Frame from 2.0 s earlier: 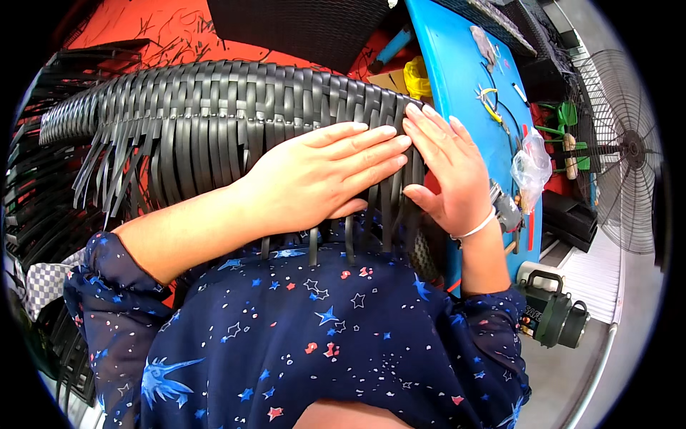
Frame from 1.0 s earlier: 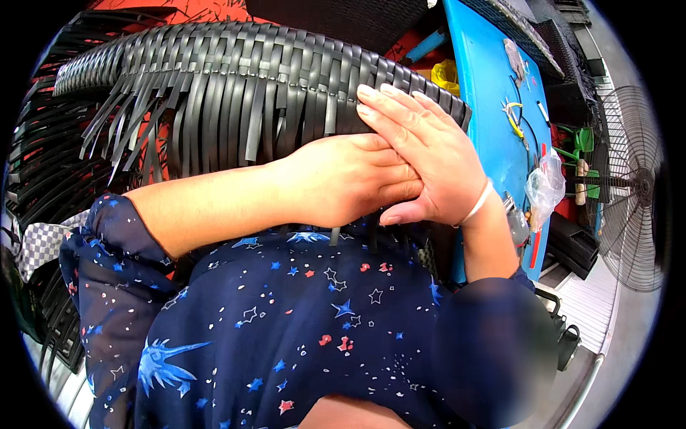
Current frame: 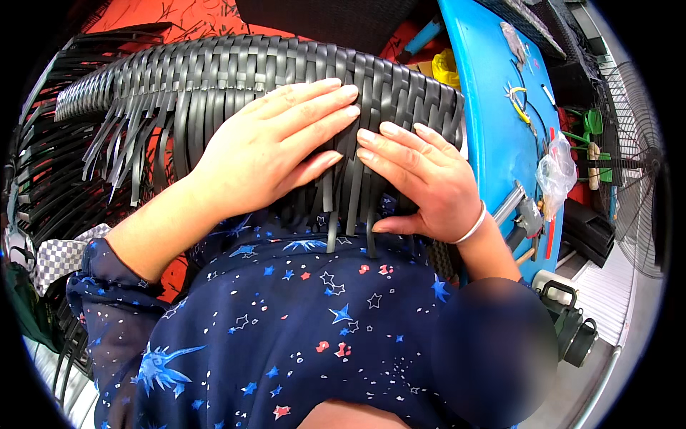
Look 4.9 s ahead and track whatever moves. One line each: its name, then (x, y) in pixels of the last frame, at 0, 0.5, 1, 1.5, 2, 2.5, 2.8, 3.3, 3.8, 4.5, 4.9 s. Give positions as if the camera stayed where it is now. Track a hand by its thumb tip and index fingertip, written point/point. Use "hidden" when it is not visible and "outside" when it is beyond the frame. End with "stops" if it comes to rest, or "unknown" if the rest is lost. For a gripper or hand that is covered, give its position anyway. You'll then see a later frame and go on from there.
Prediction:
black woven rattan panel: (263, 86) (263, 85) (262, 86) (273, 86) (223, 61) (288, 94) (287, 96) (290, 91) (293, 83) (278, 76) (270, 78)
left hand: (325, 155)/(353, 110) (322, 157)/(347, 118) (359, 185)/(381, 98) (362, 220)/(378, 118) (407, 181)/(475, 109) (382, 233)/(439, 173) (375, 233)/(432, 189) (375, 230)/(428, 187) (378, 221)/(428, 178) (391, 212)/(439, 172) unknown
right hand: (375, 220)/(368, 152) (366, 233)/(365, 122) (372, 224)/(369, 135) (371, 229)/(369, 154) (377, 230)/(376, 161) (397, 245)/(400, 219) (464, 145)/(475, 115) (454, 137)/(464, 99) (457, 129)/(464, 100) (452, 121)/(482, 92) (436, 117)/(461, 74)

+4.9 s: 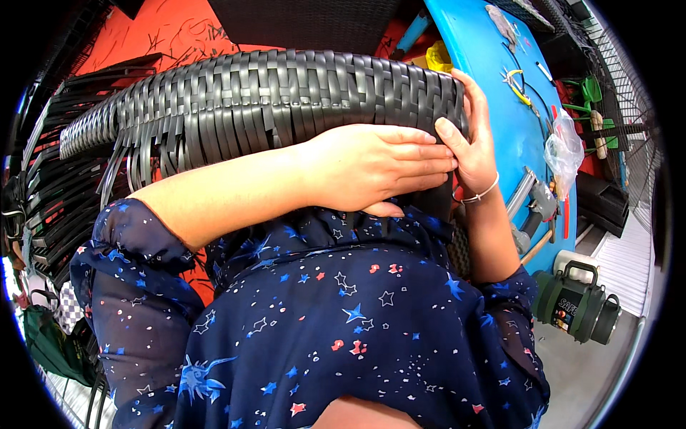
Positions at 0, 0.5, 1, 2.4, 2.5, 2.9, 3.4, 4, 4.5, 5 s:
black woven rattan panel: (268, 103) (269, 105) (277, 101) (257, 103) (252, 103) (255, 106) (276, 104) (279, 103) (263, 101) (259, 102)
right hand: (436, 120)/(455, 72) (444, 116)/(451, 75) (453, 102)/(447, 74) (449, 120)/(450, 81) (451, 119)/(450, 80) (448, 115)/(453, 66) (445, 131)/(459, 91) (446, 153)/(455, 111) (466, 161)/(467, 116) (459, 163)/(452, 124)

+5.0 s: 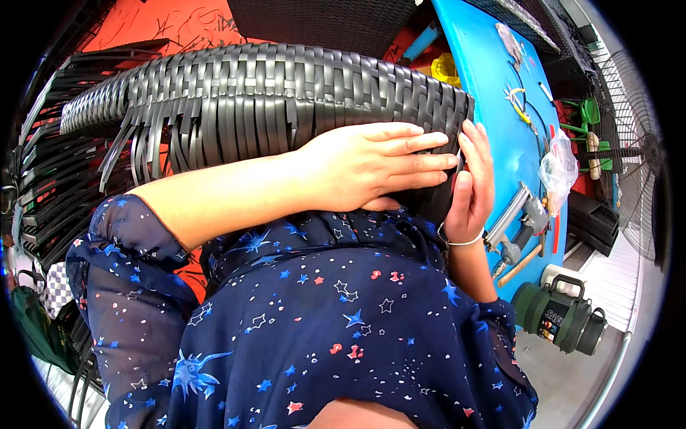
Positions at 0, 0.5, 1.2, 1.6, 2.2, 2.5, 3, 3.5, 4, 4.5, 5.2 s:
black woven rattan panel: (273, 97) (266, 94) (260, 92) (263, 91) (256, 89) (256, 89) (256, 89) (256, 89) (256, 89) (256, 89) (298, 83)
left hand: (396, 211)/(444, 172) (395, 205)/(432, 174) (402, 221)/(426, 193) (395, 246)/(434, 192) (386, 346)/(414, 284) (386, 351)/(415, 298) stops
right hand: (466, 173)/(462, 136) (387, 187)/(391, 119) (378, 186)/(381, 117) (385, 208)/(383, 119) (381, 183)/(382, 120) stops

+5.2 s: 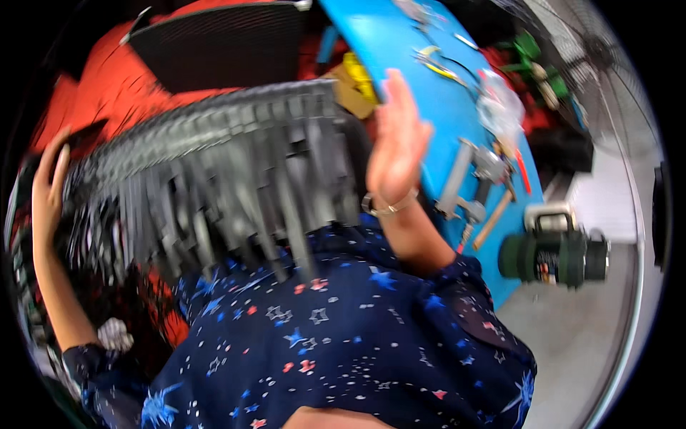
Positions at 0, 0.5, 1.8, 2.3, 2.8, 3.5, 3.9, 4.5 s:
black woven rattan panel: (204, 145) (177, 141) (203, 183) (205, 199) (207, 185) (217, 178) (220, 174) (202, 146)
metal scissors: hidden hidden hidden hidden (378, 122) (358, 141) (355, 134) (343, 89)
left hand: (62, 152)/(67, 134) (63, 193)/(67, 192) (97, 245)/(87, 226) (104, 248)/(92, 229) (119, 232)/(103, 208) (119, 263)/(105, 212) (130, 254)/(115, 208) (127, 223)/(112, 184)
right hand: (436, 122)/(399, 78) (300, 73)/(274, 90) (487, 86)/(488, 76) (481, 109)/(483, 109) (407, 143)/(395, 124) (398, 158)/(373, 142) (391, 153)/(369, 136) (372, 100)/(360, 91)

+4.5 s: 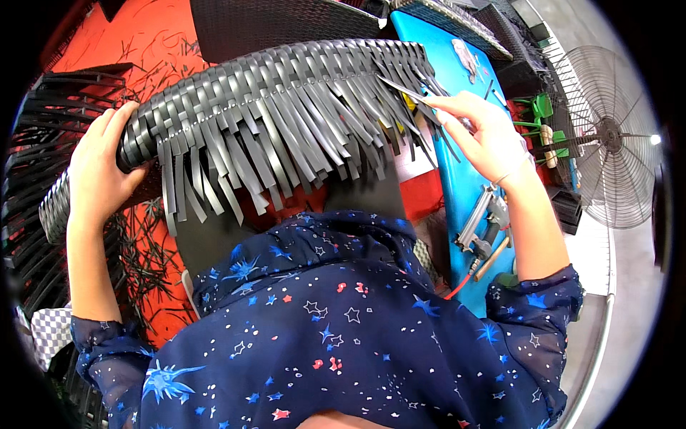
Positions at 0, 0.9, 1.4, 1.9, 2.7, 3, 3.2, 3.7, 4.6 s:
black woven rattan panel: (241, 101) (229, 108) (222, 109) (232, 135) (250, 173) (254, 193) (254, 193) (259, 183) (255, 175)
metal scissors: (418, 98) (395, 89) (367, 108) (362, 86) (407, 165) (394, 167) (393, 177) (385, 200) (369, 181)
left hand: (132, 160)/(131, 107) (147, 176)/(140, 123) (148, 171)/(138, 127) (153, 202)/(143, 149) (146, 230)/(144, 178) (154, 253)/(155, 177) (248, 230)/(242, 158) (252, 200)/(251, 136) (253, 197)/(250, 132)
right hand: (442, 118)/(433, 105) (410, 108)/(405, 94) (370, 130)/(368, 112) (372, 104)/(362, 89) (423, 190)/(415, 173) (400, 185)/(393, 168) (400, 194)/(393, 177) (395, 221)/(388, 204) (374, 207)/(373, 189)

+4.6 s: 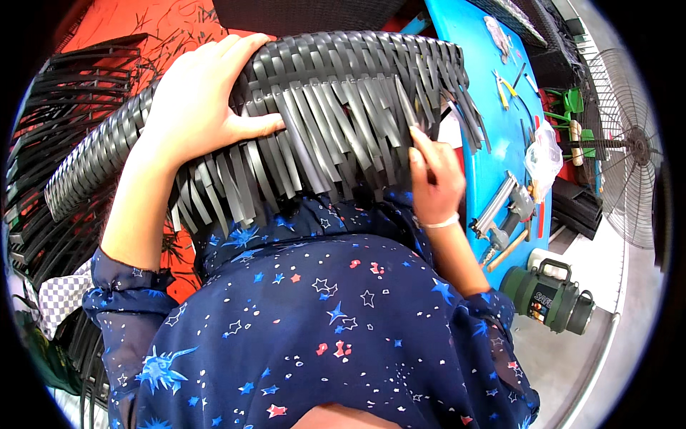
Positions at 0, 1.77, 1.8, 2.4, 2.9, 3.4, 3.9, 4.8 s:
black woven rattan panel: (268, 88) (229, 48) (229, 48) (227, 75) (207, 79) (207, 53) (207, 53) (219, 56)
metal scissors: (412, 120) (389, 77) (389, 79) (388, 93) (361, 127) (385, 107) (427, 122) (402, 104)
left hand: (263, 117)/(268, 35) (270, 57)/outside (269, 58)/outside (356, 68)/(339, 7) (298, 81)/(315, 27) (339, 195)/(363, 172) (366, 72)/(389, 83) (370, 87)/(359, 88)
right hand: (414, 154)/(416, 129) (379, 88)/(380, 70) (378, 92)/(379, 73) (385, 106)/(383, 93) (357, 139)/(357, 157) (380, 137)/(376, 145) (422, 150)/(432, 117) (403, 143)/(408, 102)

